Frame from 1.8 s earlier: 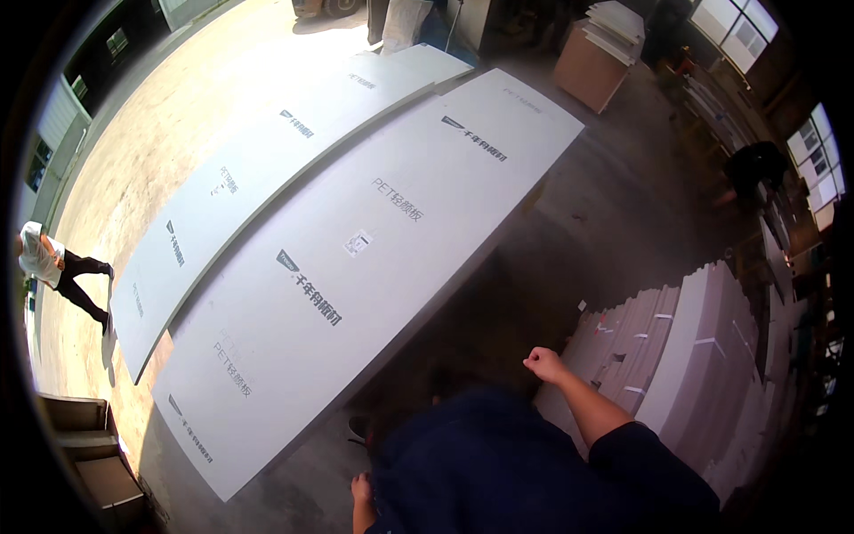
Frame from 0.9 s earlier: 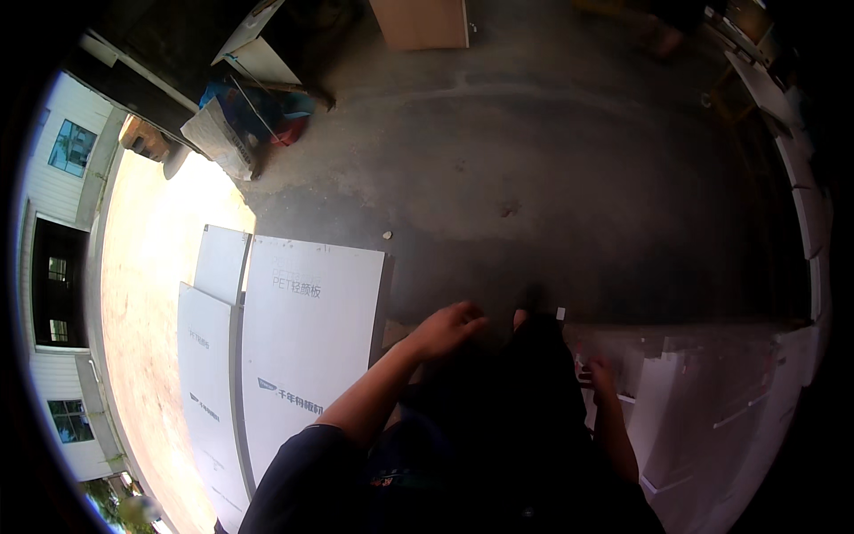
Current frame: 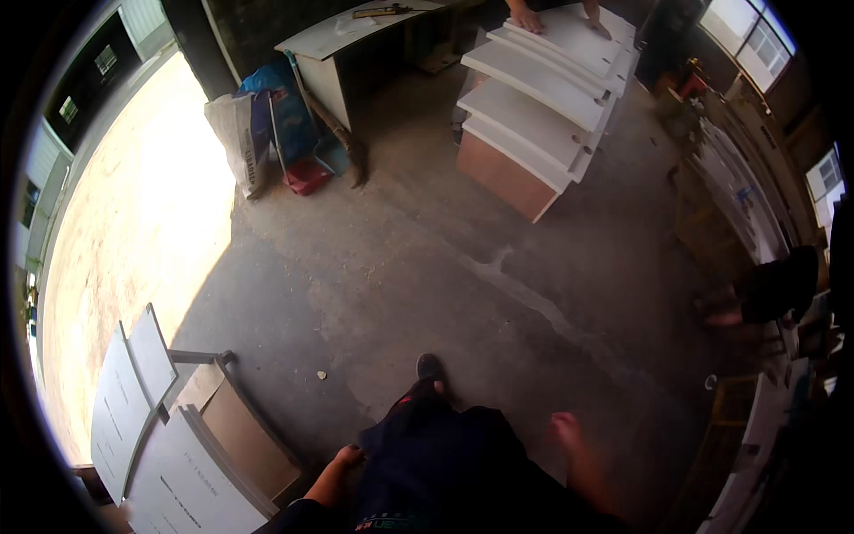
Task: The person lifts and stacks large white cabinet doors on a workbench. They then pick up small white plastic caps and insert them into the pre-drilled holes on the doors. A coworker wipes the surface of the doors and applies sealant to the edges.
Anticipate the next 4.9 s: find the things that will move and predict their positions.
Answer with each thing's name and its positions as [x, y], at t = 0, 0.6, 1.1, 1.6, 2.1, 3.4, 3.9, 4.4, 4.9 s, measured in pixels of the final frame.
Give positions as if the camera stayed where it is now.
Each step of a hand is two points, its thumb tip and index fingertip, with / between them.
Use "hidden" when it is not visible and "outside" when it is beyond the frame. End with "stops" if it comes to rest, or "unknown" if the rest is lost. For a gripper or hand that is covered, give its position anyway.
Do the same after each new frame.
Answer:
left hand: [366, 446]/[362, 446] [366, 343]/[365, 347] [383, 322]/[381, 327] [468, 340]/[461, 339] [534, 278]/[529, 280] [596, 125]/[599, 130] [613, 120]/[613, 127] [633, 130]/[630, 134] [631, 140]/[628, 145]
right hand: [555, 420]/[553, 416] [529, 355]/[527, 357] [563, 328]/[560, 329] [601, 340]/[598, 341] [635, 270]/[632, 271] [642, 99]/[639, 100] [618, 57]/[614, 57] [600, 51]/[596, 48] [603, 56]/[599, 52]

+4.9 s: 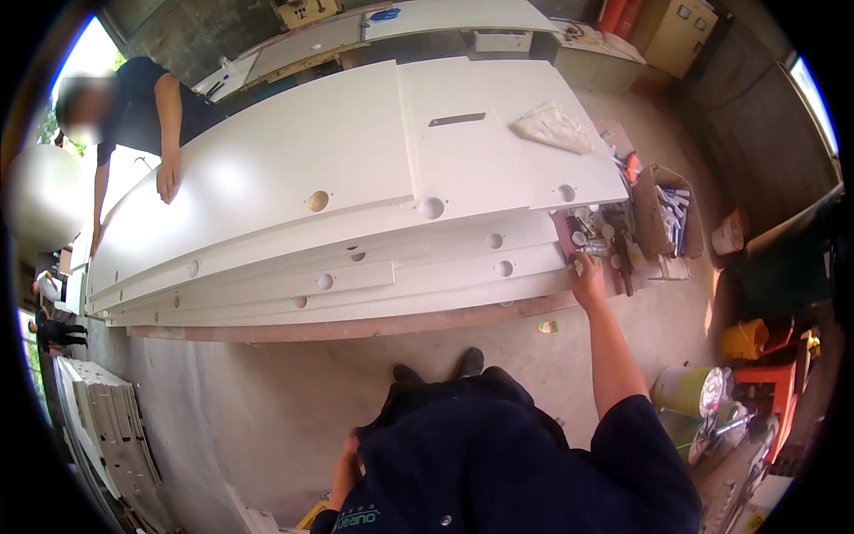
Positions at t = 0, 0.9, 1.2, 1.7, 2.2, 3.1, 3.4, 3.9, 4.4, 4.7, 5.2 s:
small white plastic cap: hidden hidden hidden hidden [538, 277] [396, 364] [383, 369] [368, 366] [427, 362] [500, 372] [507, 395]
small white plastic cap: hidden hidden hidden hidden hidden hidden hidden [362, 382] [336, 404] [333, 410] [327, 418]
left hand: [362, 428]/[364, 425] [349, 415]/[351, 414] [350, 412]/[351, 411] [355, 412]/[353, 409] [376, 376]/[379, 375] [387, 351]/[410, 353] [370, 356]/[394, 362] [354, 365]/[365, 367] [339, 401]/[340, 392] [342, 440]/[344, 436] [329, 422]/[330, 409]
right hand: [576, 271]/[576, 254] [579, 284]/[587, 269] [590, 285]/[595, 271] [576, 249]/[576, 248] [542, 289]/[544, 284] [404, 377]/[401, 373] [386, 385]/[386, 379] [371, 380]/[376, 373] [424, 370]/[427, 366] [484, 380]/[495, 375] [498, 392]/[506, 389]

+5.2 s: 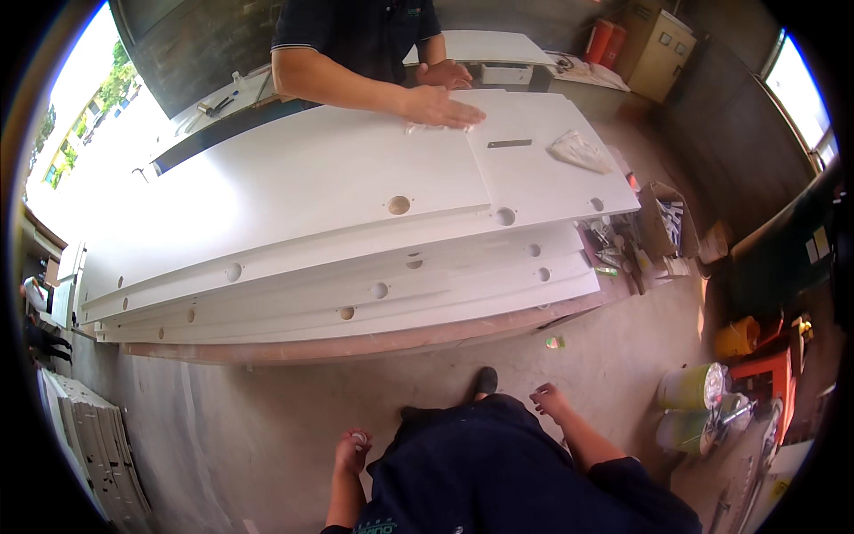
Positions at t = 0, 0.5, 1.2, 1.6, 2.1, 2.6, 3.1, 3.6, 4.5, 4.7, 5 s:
small white plastic cap: [539, 399] [491, 360] hidden hidden [463, 370] [447, 380] [436, 387] [402, 404] [364, 419] [363, 421] [359, 424]
small white plastic cap: [359, 439] [430, 374] [441, 384] [444, 385] [442, 382] hidden hidden hidden hidden hidden hidden
left hand: [361, 444]/[361, 430] [417, 386]/[431, 361] [440, 382]/[455, 352] [446, 385]/[455, 351] [442, 382]/[457, 356] [440, 364]/[454, 360] [420, 367]/[436, 363] [384, 376]/[404, 379] [347, 396]/[363, 397] [343, 397]/[358, 398] [342, 398]/[356, 399]
right hand: [531, 397]/[537, 394] [487, 372]/[490, 353] [466, 386]/[459, 369] [465, 386]/[455, 368] [464, 381]/[463, 359] [452, 390]/[447, 368] [432, 402]/[426, 379] [403, 421]/[389, 400] [364, 437]/[348, 419] [363, 438]/[347, 421] [359, 442]/[341, 428]

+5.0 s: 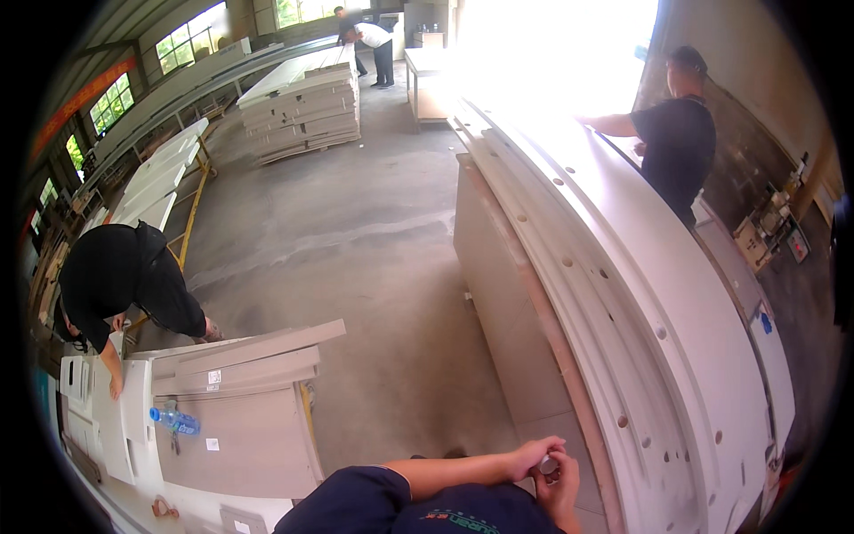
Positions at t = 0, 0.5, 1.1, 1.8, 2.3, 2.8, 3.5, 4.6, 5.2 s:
small white plastic cap: [547, 465] [551, 473] [585, 501] [585, 526] [542, 473] [495, 342] [486, 205] [484, 144] [507, 108]
small white plastic cap: hidden hidden hidden hidden [510, 463] [442, 375] [445, 220] hidden [394, 218]
left hand: [561, 442]/[562, 453] [564, 446]/[565, 456] [593, 471]/[593, 482] [580, 511]/[581, 520] [506, 452]/[515, 464] [433, 364]/[446, 376] [444, 212]/[454, 215] [393, 216]/[390, 223] [393, 214]/[396, 221]
right hand: [534, 471]/[553, 456] [540, 477]/[556, 463] [575, 506]/[594, 493] [574, 532]/[592, 519] [528, 481]/[544, 466] [485, 351]/[500, 335] [478, 213]/[486, 210] [477, 149]/[485, 150] [507, 112]/[508, 114]

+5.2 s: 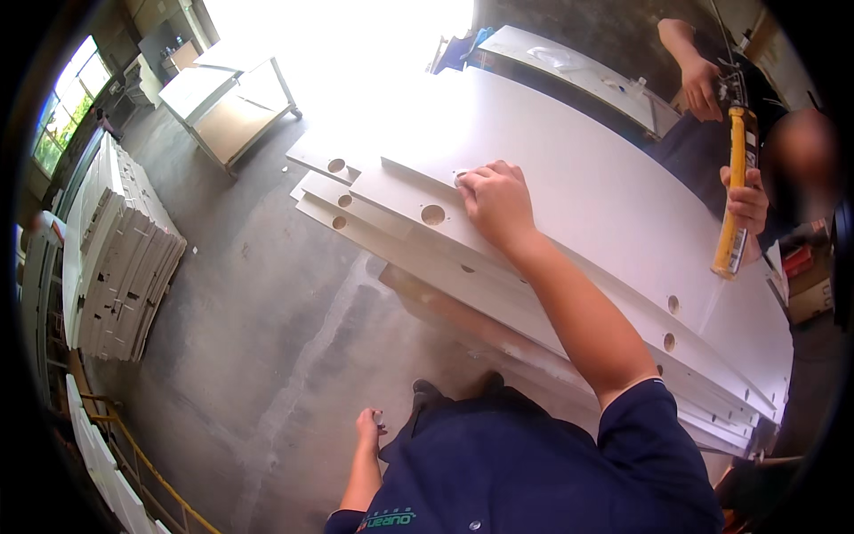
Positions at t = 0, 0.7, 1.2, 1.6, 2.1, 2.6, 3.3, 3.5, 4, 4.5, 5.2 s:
small white plastic cap: [378, 415] [399, 342] [470, 340] [643, 340] [623, 337] [623, 340] [748, 394] stops
small white plastic cap: hidden hidden [458, 345] [468, 358] [509, 365] [516, 357] [451, 304] [436, 209] [442, 217] [675, 343] [675, 343]
left hand: [371, 411]/[380, 412] [387, 333]/[405, 331] [437, 335]/[452, 334] [436, 347]/[448, 349] [457, 349]/[466, 352] [474, 349]/[482, 351] [429, 316]/[459, 312] [402, 329]/[432, 327] [392, 349]/[414, 350] [424, 351]/[441, 353] [669, 455]/[665, 459]
right hand: [468, 186]/[465, 184] [424, 321]/[422, 305] [516, 359]/[518, 349] [668, 349]/[670, 342] [662, 360]/[660, 350] [659, 358]/[658, 353] [468, 312]/[468, 300] [439, 227]/[441, 218] [434, 243]/[437, 225] [524, 402]/[528, 381] [676, 480]/[683, 473]

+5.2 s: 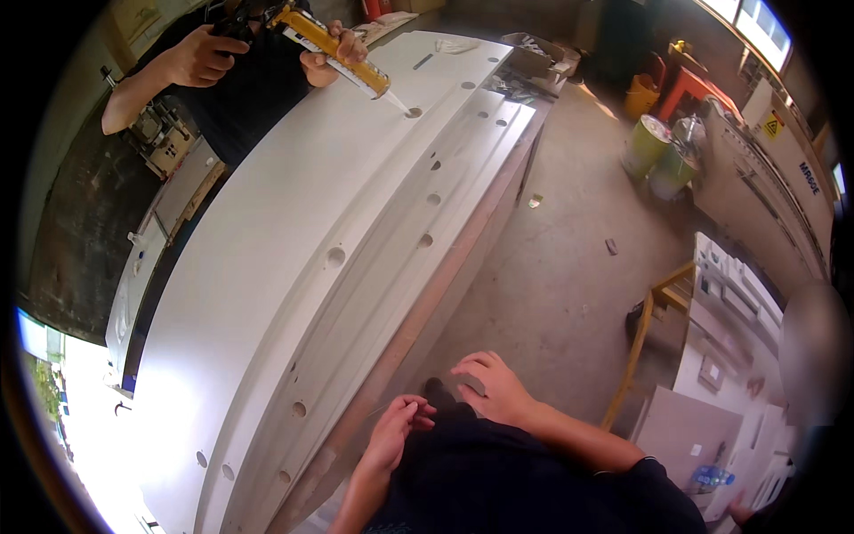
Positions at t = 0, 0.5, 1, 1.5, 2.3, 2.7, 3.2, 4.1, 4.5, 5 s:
small white plastic cap: hidden hidden hidden hidden [468, 69] [411, 117] [408, 118] [414, 112] stops
left hand: [412, 404]/[424, 402] [491, 252]/[499, 255] [494, 182]/[500, 184] [534, 145]/[535, 149] [529, 156]/[527, 161] [522, 215]/[522, 214] [505, 220]/[507, 220] [517, 236]/[515, 237] [531, 233]/[530, 233] [554, 244]/[552, 247]
right hand: [465, 387]/[460, 372] [550, 212]/[548, 201] [523, 101]/[522, 98] [491, 93]/[488, 87] [463, 73]/[458, 68] [403, 118]/[401, 114] [403, 118]/[400, 111] [460, 101]/[441, 94] [554, 171]/[542, 172] [548, 171]/[538, 173]

